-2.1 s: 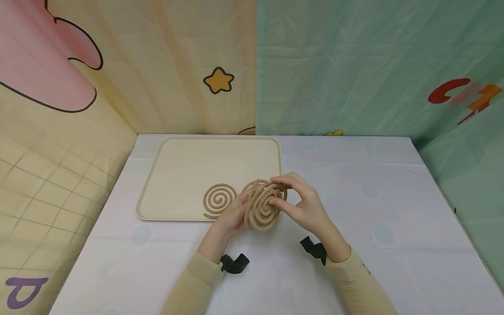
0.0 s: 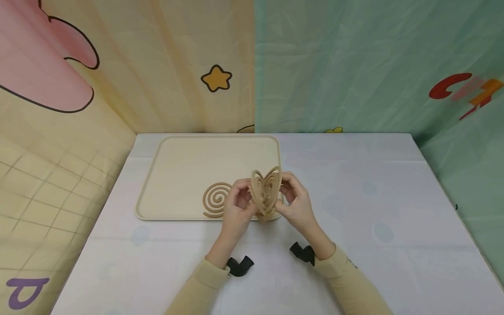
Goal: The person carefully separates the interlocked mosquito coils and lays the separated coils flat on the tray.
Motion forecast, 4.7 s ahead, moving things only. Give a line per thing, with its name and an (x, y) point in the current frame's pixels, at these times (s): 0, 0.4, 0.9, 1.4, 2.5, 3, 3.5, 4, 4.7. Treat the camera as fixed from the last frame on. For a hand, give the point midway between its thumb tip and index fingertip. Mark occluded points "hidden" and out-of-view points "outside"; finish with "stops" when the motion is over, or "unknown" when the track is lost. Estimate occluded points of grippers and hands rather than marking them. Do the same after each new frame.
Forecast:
tan spiral mosquito coil: (272, 191) (271, 187) (271, 190) (269, 192) (269, 186) (271, 191) (265, 192) (260, 192) (259, 193)
left hand: (258, 193) (254, 189) (258, 195) (256, 201) (248, 190) (254, 188) (253, 194) stops
right hand: (271, 189) (270, 188) (268, 189) (262, 191) (266, 187) (267, 188) (262, 190) (259, 191) (257, 194)

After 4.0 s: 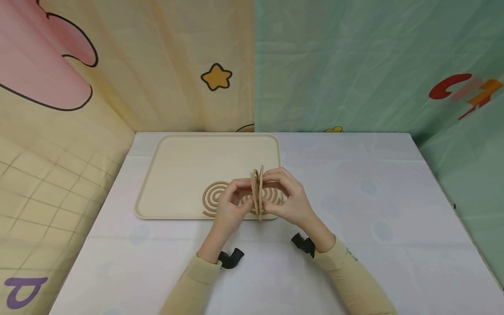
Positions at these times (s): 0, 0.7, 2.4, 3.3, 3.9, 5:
tan spiral mosquito coil: (255, 193) (251, 191) (234, 176) (227, 162) (223, 160) (221, 161)
tan spiral mosquito coil: (261, 192) (259, 193) (290, 169) (284, 169) (285, 170) (265, 163)
left hand: (254, 192) (251, 190) (221, 167) (213, 163) (207, 162) (248, 168)
right hand: (260, 190) (258, 194) (292, 159) (286, 163) (286, 163) (276, 162)

